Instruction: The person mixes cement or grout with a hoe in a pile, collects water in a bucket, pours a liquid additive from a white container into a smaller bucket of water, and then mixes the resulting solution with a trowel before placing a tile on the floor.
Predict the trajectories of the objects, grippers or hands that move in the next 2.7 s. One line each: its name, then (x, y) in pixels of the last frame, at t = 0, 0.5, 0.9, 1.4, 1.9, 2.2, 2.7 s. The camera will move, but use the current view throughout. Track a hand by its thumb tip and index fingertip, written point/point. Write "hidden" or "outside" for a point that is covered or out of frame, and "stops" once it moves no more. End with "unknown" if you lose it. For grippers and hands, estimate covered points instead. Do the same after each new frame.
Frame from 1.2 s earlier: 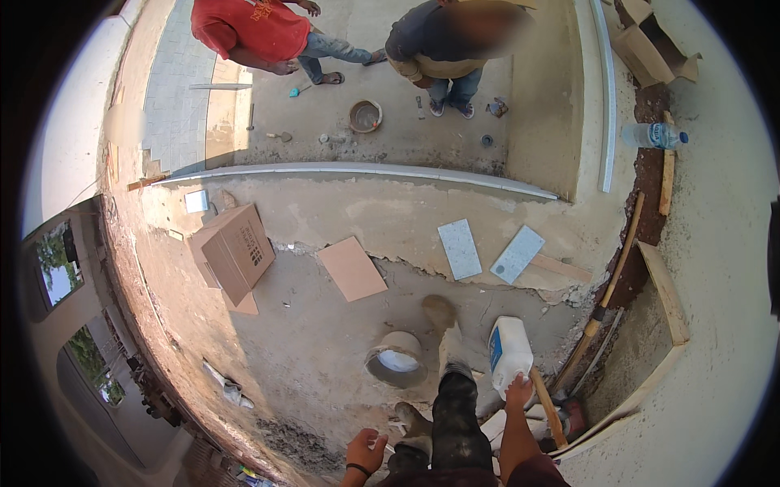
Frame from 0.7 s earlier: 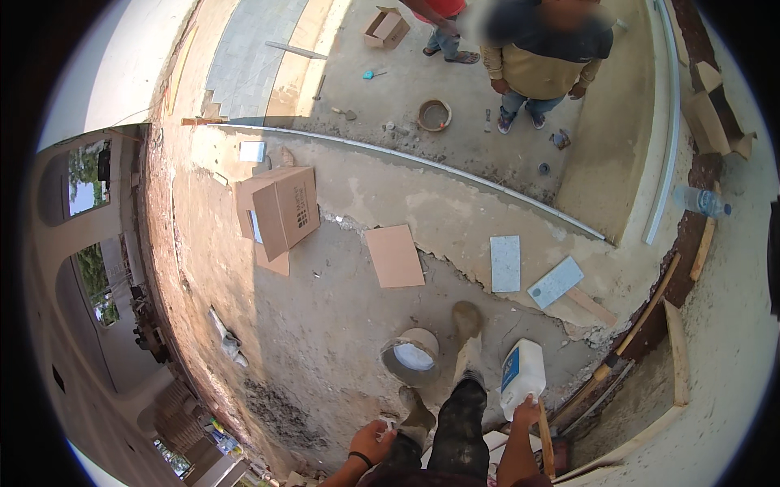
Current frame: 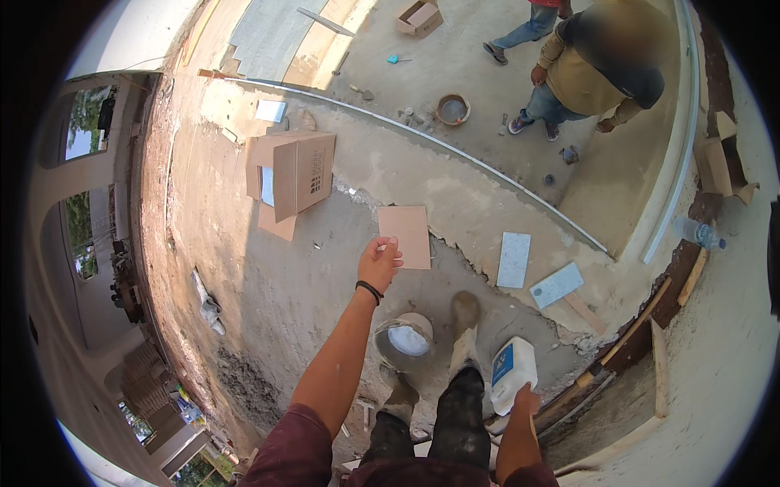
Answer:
left hand: (395, 239)/(396, 244) (380, 347)/(373, 349) (384, 367)/(382, 363) (375, 356)/(370, 353) (388, 352)/(375, 347) (377, 356)/(376, 359) (389, 364)/(388, 370)
right hand: (530, 385)/(536, 397) (477, 327)/(487, 313) (439, 275)/(449, 266) (440, 257)/(458, 250) (437, 260)/(455, 253) (427, 260)/(448, 255) (434, 248)/(447, 239)

